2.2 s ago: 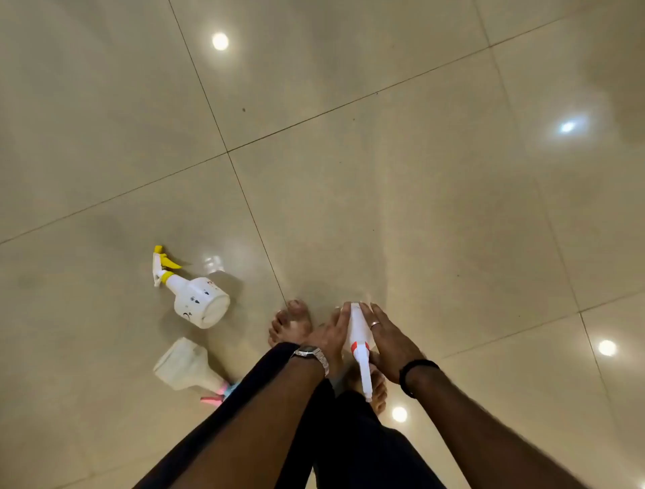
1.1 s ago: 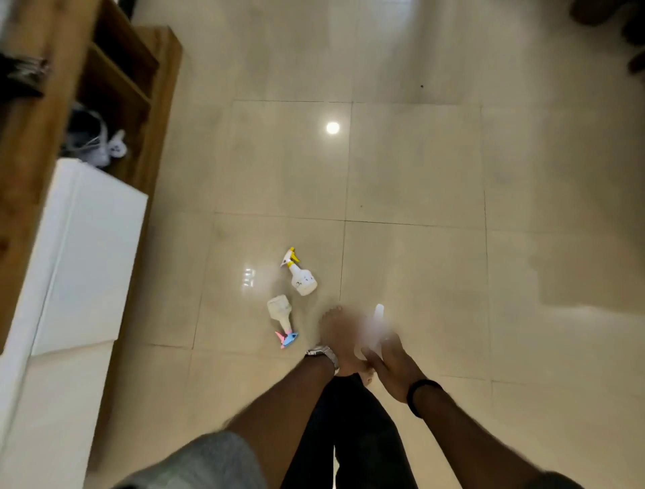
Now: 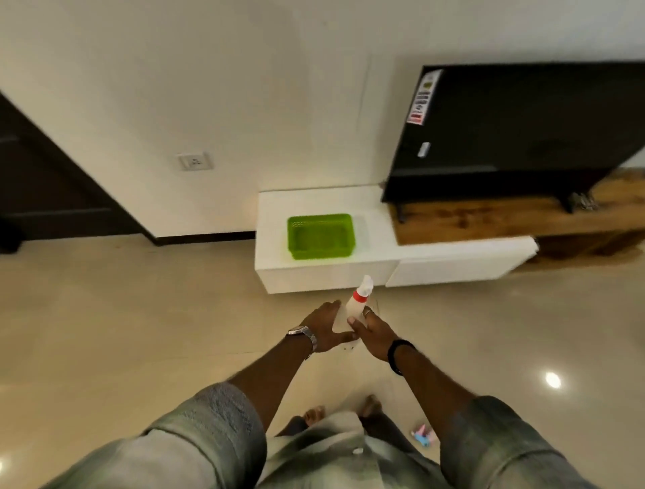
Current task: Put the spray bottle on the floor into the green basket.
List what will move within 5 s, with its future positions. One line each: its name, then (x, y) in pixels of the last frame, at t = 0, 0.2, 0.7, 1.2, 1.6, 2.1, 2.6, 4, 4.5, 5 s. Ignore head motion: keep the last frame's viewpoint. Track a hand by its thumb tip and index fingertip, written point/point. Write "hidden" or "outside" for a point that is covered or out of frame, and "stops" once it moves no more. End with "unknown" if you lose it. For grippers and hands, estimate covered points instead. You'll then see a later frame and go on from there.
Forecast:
white spray bottle with red collar: (352, 312) (331, 287) (328, 234) (307, 229) (304, 232) stops
left hand: (358, 335)/(339, 302) (343, 306)/(322, 280) (334, 244)/(314, 226) (301, 235)/(296, 228) (298, 237)/(300, 234) (298, 246)/(295, 242) (349, 275)/(346, 265) (565, 426)/(574, 403) (508, 440)/(516, 423) (497, 441)/(482, 427)
right hand: (349, 318)/(350, 311) (330, 290)/(331, 285) (326, 233)/(329, 225) (305, 231)/(309, 223) (301, 235)/(308, 226) (309, 235)/(321, 224) (375, 290)/(396, 284) outside (522, 478)/(540, 486) (497, 448)/(502, 456)

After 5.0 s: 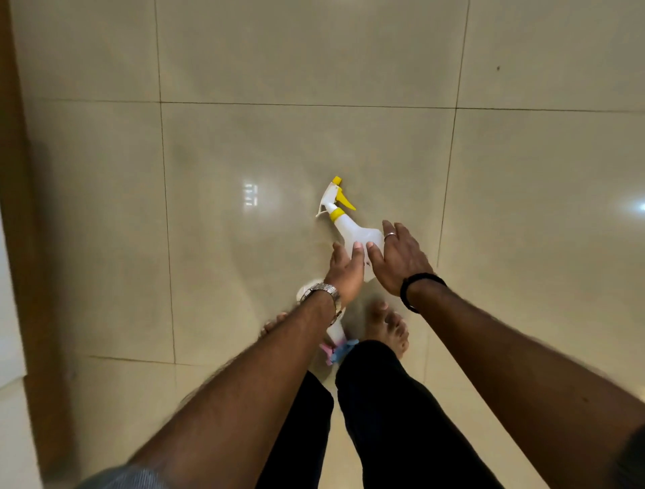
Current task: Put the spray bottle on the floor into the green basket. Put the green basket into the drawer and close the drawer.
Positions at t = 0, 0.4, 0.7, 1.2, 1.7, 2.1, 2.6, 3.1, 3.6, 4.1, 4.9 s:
white spray bottle with yellow trigger: (356, 237) (358, 238) (351, 239) hidden hidden hidden hidden outside outside outside outside
left hand: (358, 241)/(334, 241) (356, 237)/(357, 245) (332, 247)/(356, 270) unknown
right hand: (371, 241)/(388, 221) (361, 242)/(377, 231) (355, 267)/(379, 224) unknown

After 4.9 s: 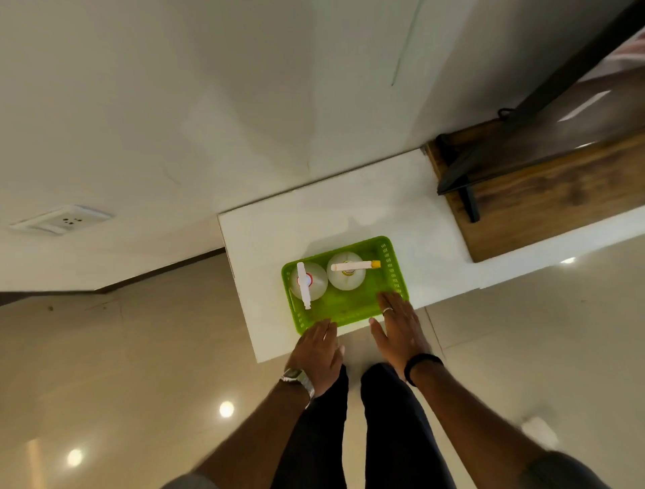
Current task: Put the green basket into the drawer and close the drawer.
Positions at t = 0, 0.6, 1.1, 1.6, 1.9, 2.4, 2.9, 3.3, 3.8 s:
spray bottle with blue and pink trigger: (539, 434) (539, 434) (539, 434) (539, 434) (539, 434) (539, 434) (543, 457) outside outside
left hand: (342, 349)/(335, 324) outside/(506, 439) outside outside outside (584, 475)/(592, 468) (559, 459)/(555, 447) outside outside
right hand: (376, 325)/(383, 298) outside outside outside outside (555, 479)/(543, 484) (548, 457)/(533, 446) outside outside

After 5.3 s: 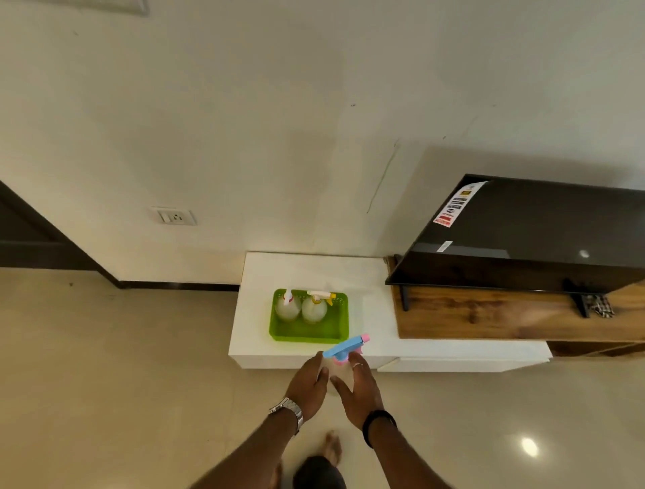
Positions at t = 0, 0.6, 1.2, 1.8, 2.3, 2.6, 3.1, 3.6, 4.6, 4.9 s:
spray bottle with blue and pink trigger: (341, 372) (339, 318) (332, 322) stops
white drawer: (302, 362) hidden hidden hidden hidden hidden (316, 361) (317, 369) (318, 407) (319, 416)
left hand: (324, 369)/(323, 352) (328, 331)/(327, 312) (328, 341)/(326, 320) (304, 390)/(294, 361) (244, 364)/(236, 360) (239, 357)/(233, 346) (238, 364)/(226, 352) (296, 399)/(291, 369) outside/(288, 451) outside/(287, 474)
right hand: (333, 376)/(346, 352) (337, 319)/(344, 308) (334, 331)/(337, 318) (353, 374)/(361, 355) (335, 398)/(338, 382) (324, 387)/(329, 370) (325, 404)/(331, 385) (326, 385)/(338, 363) (331, 482)/(342, 445) outside/(344, 465)

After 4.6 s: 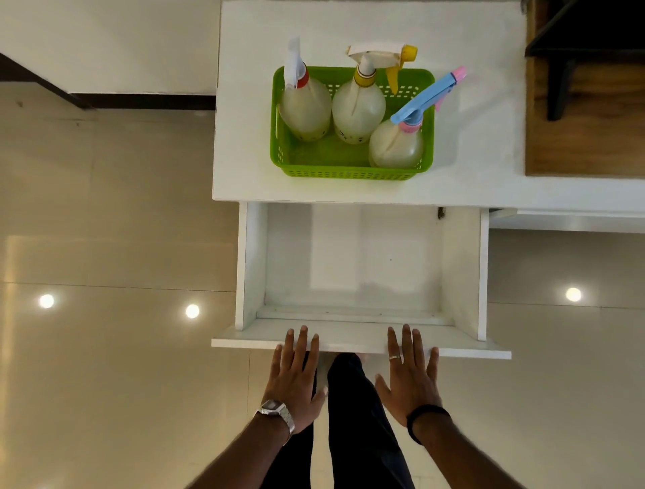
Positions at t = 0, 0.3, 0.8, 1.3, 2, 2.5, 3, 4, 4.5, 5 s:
green plastic basket: (352, 124) (352, 124) (352, 124) (352, 124) (338, 238) (328, 297) (314, 301) (305, 301) stops
white drawer: (361, 277) (361, 288) (358, 294) (358, 294) (358, 294) (358, 294) (358, 294) (359, 288) (360, 263) (362, 228)
left hand: (325, 385)/(314, 333) (325, 408)/(314, 358) (286, 298)/(268, 270) (245, 106)/(276, 124) (238, 234)/(271, 232) (270, 287)/(294, 294) (256, 302)/(264, 306) (256, 348)/(282, 351) (256, 292)/(288, 293) (248, 226)/(295, 237)
right hand: (376, 372)/(396, 329) (376, 398)/(398, 354) (401, 315)/(424, 282) (434, 132)/(424, 137) (402, 260)/(396, 258) (371, 307)/(368, 303) (364, 318)/(359, 307) (429, 364)/(414, 364) (434, 301)/(417, 306) (444, 231)/(418, 245)

